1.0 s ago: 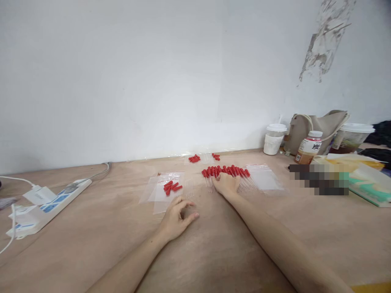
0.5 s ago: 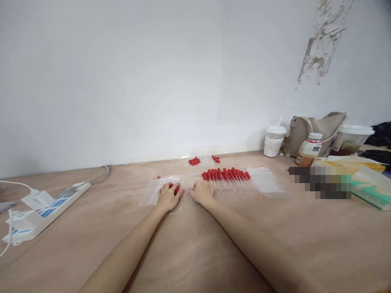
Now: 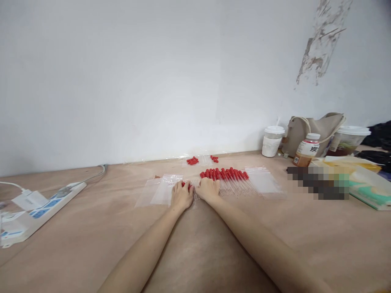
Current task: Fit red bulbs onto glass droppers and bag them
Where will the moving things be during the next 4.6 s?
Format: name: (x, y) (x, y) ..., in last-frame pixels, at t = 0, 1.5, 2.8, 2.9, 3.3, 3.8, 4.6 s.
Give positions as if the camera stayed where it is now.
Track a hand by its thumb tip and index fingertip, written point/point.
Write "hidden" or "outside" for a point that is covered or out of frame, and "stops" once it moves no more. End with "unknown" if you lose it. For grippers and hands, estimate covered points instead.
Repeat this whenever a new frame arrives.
red rubber bulb: (184, 185) (193, 208) (193, 223) (195, 218) (195, 220) (206, 185) hidden
clear glass dropper tube: (197, 194) (205, 207) (204, 221) (203, 218) (202, 218) hidden hidden
left hand: (192, 186)/(190, 182) (194, 211)/(197, 212) (198, 223)/(202, 225) (197, 220)/(202, 219) (192, 221)/(199, 216) (185, 210)/(187, 203) (182, 207)/(183, 205)
right hand: (197, 186)/(200, 187) (214, 209)/(210, 213) (209, 219)/(211, 227) (208, 217)/(210, 225) (211, 217)/(211, 221) (205, 185)/(206, 191) (199, 187)/(202, 189)

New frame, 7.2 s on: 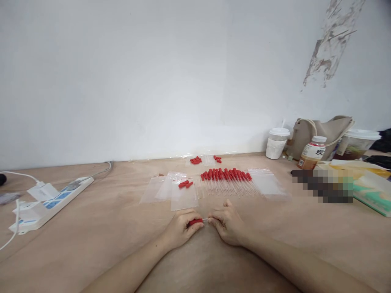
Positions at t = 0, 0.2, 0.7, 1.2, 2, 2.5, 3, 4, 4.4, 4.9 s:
red rubber bulb: (195, 221) (195, 219) (207, 176) (207, 176) hidden hidden hidden hidden hidden hidden
clear glass dropper tube: (206, 220) (206, 218) (212, 185) hidden hidden hidden hidden hidden hidden hidden
red rubber bulb: (182, 186) (182, 186) (182, 186) (182, 186) (190, 183) (193, 208) (194, 210) (195, 225) (196, 221) (207, 170)
clear glass dropper tube: hidden hidden hidden hidden (195, 190) (213, 202) (205, 210) (206, 223) (204, 219) (210, 178)
left hand: (203, 223)/(204, 225) (203, 222)/(203, 224) (191, 212)/(191, 203) (193, 215)/(194, 211) (191, 181)/(191, 182) (192, 210)/(196, 205) (197, 212)/(201, 212) (201, 226)/(202, 229) (199, 223)/(202, 223) (183, 209)/(184, 204)
right hand: (212, 218)/(213, 225) (212, 217)/(211, 224) (214, 189)/(217, 196) (206, 182)/(209, 187) unknown

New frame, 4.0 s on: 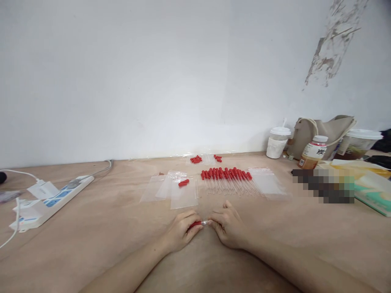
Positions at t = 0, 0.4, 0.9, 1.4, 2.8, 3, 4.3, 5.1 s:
red rubber bulb: (195, 224) (197, 220) (208, 169) (209, 173) hidden hidden hidden hidden
clear glass dropper tube: (206, 222) (204, 218) (211, 177) hidden hidden hidden hidden hidden
red rubber bulb: (183, 184) (183, 184) (183, 184) (183, 184) (193, 207) (194, 210) (197, 218) (199, 176)
clear glass dropper tube: hidden hidden hidden hidden (210, 195) (207, 206) (206, 217) (201, 199)
left hand: (201, 225)/(202, 228) (200, 222)/(203, 222) (183, 208)/(184, 203) (187, 210)/(189, 203) (198, 211)/(194, 211) (198, 211)/(195, 213) (199, 219)/(201, 222) (187, 182)/(187, 179)
right hand: (212, 220)/(214, 228) (209, 219)/(211, 228) (212, 179)/(214, 185) (208, 178)/(211, 181) (217, 201)/(214, 203) (217, 210)/(213, 212) (211, 216)/(214, 222) (200, 180)/(202, 183)

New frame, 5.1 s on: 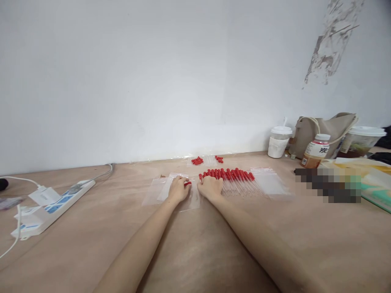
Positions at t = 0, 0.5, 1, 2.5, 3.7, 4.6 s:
clear glass dropper tube: (204, 203) (200, 192) stops
red rubber bulb: (188, 184) (188, 182) (192, 209) (194, 213) (197, 223) (202, 174)
clear glass dropper tube: hidden hidden (213, 198) (208, 209) (208, 220) (205, 183)
left hand: (189, 184)/(189, 181) (190, 182)/(191, 182) (193, 211)/(195, 210) (199, 213)/(202, 213) (203, 223)/(205, 226) (180, 203)/(175, 196)
right hand: (202, 182)/(204, 185) (205, 188)/(209, 191) (215, 201)/(216, 201) (216, 210)/(218, 212) (213, 217)/(215, 226) (206, 181)/(208, 185)

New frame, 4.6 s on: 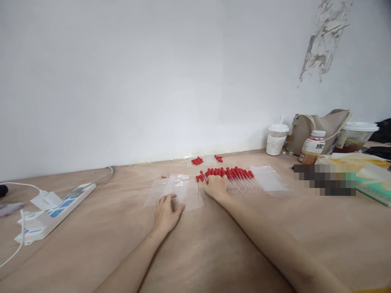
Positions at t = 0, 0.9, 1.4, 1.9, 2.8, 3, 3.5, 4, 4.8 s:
clear zip bag: (188, 196) (189, 195) (177, 190) (209, 226) (209, 223) (210, 223) (215, 223) stops
glass dropper with red bulb: hidden hidden hidden hidden hidden hidden hidden (220, 167) (249, 201)
left hand: (181, 203)/(176, 197) (187, 193)/(177, 178) (172, 179)/(169, 172) (204, 235)/(211, 217) (204, 238)/(208, 210) (200, 236)/(207, 215) (200, 235)/(207, 218) stops
right hand: (207, 180)/(209, 184) (233, 204)/(240, 213) (235, 203)/(241, 211) (232, 217)/(226, 216) (243, 264)/(218, 239) (242, 248)/(228, 234) (227, 180)/(226, 182) (217, 168)/(218, 171) (254, 188)/(253, 192)

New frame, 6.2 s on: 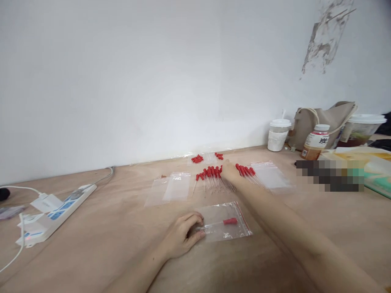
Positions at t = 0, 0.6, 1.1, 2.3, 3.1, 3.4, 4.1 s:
glass dropper with red bulb: (222, 169) (255, 192) (233, 211) (224, 220) stops
glass dropper with red bulb: hidden hidden hidden (219, 167) (255, 193) (240, 205) (224, 216)
left hand: (203, 233)/(205, 229) (203, 229)/(211, 221) (203, 228)/(208, 212) (202, 229)/(210, 221) (202, 228)/(210, 219) (204, 231)/(208, 213) (205, 231)/(208, 213)
right hand: (224, 172)/(224, 165) (252, 187)/(255, 177) (238, 211)/(237, 208) (217, 169)/(216, 170) (260, 184)/(261, 183) (246, 203)/(249, 201) (234, 211)/(235, 219)

